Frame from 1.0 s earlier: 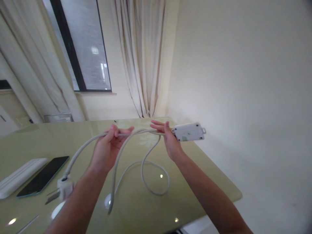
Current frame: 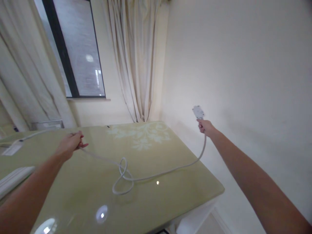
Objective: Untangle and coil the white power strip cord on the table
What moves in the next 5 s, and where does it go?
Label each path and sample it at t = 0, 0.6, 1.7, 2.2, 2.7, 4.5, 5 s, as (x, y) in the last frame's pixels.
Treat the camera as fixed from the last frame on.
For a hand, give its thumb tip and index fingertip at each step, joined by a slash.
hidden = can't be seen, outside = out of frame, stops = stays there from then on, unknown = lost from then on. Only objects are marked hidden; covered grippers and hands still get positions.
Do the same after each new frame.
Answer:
white power strip with cord and plug: (198, 112) (129, 135) (107, 120) (88, 127) (84, 125) (45, 138) (102, 106)
left hand: (88, 130)/(83, 137) (130, 129)/(128, 132) (130, 128)/(131, 130) (125, 122)/(124, 121) (123, 120)/(121, 119) (72, 123)/(70, 137) (117, 118)/(121, 124)
right hand: (197, 120)/(200, 122) (126, 136)/(130, 136) (127, 123)/(124, 123) (132, 120)/(125, 130) (127, 129)/(131, 113) (220, 155)/(214, 156) (145, 116)/(143, 121)

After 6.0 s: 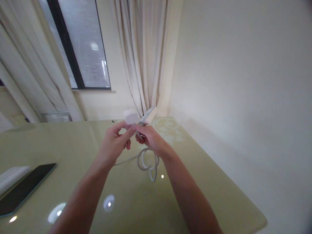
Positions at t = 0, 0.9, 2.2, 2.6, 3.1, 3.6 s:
white power strip with cord and plug: (149, 116) (138, 132) (126, 144) (122, 147) (119, 151) (115, 154)
left hand: (139, 126)/(136, 130) (129, 130)/(131, 126) (116, 119)/(116, 124) (113, 122)/(110, 123) (112, 116)/(116, 121) unknown
right hand: (134, 126)/(138, 138) (137, 123)/(139, 140) (139, 137)/(129, 134) (137, 138)/(125, 136) (133, 137)/(126, 123) (125, 140)/(122, 124)

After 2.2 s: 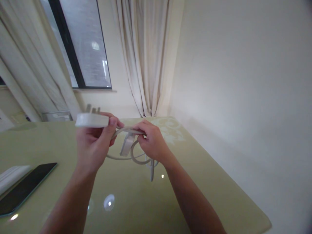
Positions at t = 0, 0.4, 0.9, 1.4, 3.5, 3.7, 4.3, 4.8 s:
white power strip with cord and plug: (128, 144) (124, 147) (120, 151) (117, 154) (143, 125) (152, 123) (198, 100) (157, 109)
left hand: (118, 118)/(118, 123) (115, 121)/(112, 122) (114, 115)/(117, 120) unknown
right hand: (141, 136)/(130, 133) (139, 138)/(127, 135) (135, 136)/(128, 122) (126, 139)/(124, 123) (125, 136)/(123, 138) (129, 131)/(127, 135) (170, 115)/(163, 135) (153, 117)/(157, 123)

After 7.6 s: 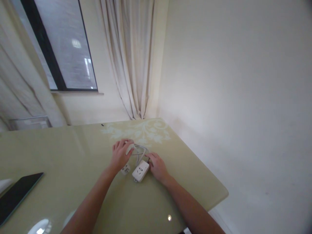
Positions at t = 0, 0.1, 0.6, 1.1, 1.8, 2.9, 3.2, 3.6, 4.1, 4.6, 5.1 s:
white power strip with cord and plug: (141, 171) (141, 171) (129, 166) (119, 152) (119, 151) (129, 161) (133, 176) (142, 164) (152, 177) (156, 174) (156, 176)
left hand: (132, 148)/(132, 145) (129, 146)/(127, 139) (94, 151)/(97, 154) (86, 157)/(91, 153) (116, 167)/(114, 173) (114, 159)/(110, 167) (121, 163)/(118, 172) (101, 157)/(94, 150) (101, 154)/(101, 159) (108, 158)/(113, 153) (106, 167)/(118, 155)
right hand: (151, 163)/(144, 156) (151, 163)/(144, 155) (149, 162)/(146, 152) (137, 156)/(135, 153) (139, 160)/(142, 160) (130, 165)/(138, 152) (127, 176)/(133, 156) (139, 171)/(137, 148) (143, 154)/(138, 152) (147, 151)/(140, 149) (146, 153)/(140, 152)

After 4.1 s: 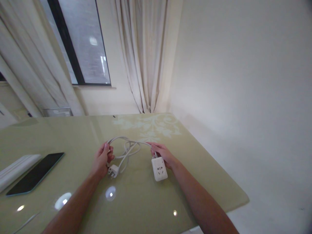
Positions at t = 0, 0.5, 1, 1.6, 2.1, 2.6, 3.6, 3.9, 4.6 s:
white power strip with cord and plug: (159, 169) (163, 167) (164, 169) (162, 177) (157, 179) (148, 156) (140, 155) (139, 156) (136, 157)
left hand: (111, 141)/(111, 146) (118, 146)/(122, 142) (115, 154)/(127, 144) (129, 157)/(138, 152) (134, 166)/(142, 152) (121, 152)/(125, 141) (126, 153)/(131, 143) (126, 152)/(129, 144) (126, 150)/(130, 142)
right hand: (151, 146)/(146, 144) (155, 143)/(149, 141) (154, 145)/(148, 144) (146, 152)/(141, 152) (144, 151)/(147, 153) (144, 153)/(146, 147) (143, 152)/(140, 152) (141, 154)/(143, 153) (139, 155)/(141, 155)

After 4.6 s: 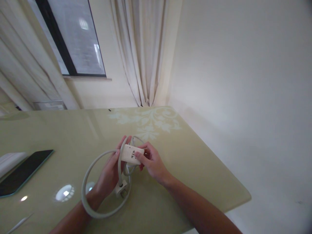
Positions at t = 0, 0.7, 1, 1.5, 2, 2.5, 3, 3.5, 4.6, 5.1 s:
white power strip with cord and plug: (133, 155) (128, 154) (119, 154) (100, 147) (78, 144) (90, 144) (90, 146) (122, 164) (67, 161) (62, 159)
left hand: (121, 148)/(126, 138) (126, 149)/(124, 140) (116, 143)/(119, 141) (85, 144)/(98, 138) (80, 139)/(86, 137) (97, 141)/(100, 137) (94, 151)/(94, 140) (102, 150)/(105, 142) (132, 129)/(131, 135) (130, 123)/(128, 125)
right hand: (135, 153)/(138, 152) (121, 178)/(136, 145) (154, 143)/(153, 133) (177, 129)/(168, 126) (184, 128)/(179, 127) (192, 126)/(183, 129) (183, 129)/(181, 127) (159, 139)/(162, 129) (166, 137)/(173, 132) (143, 110)/(142, 109)

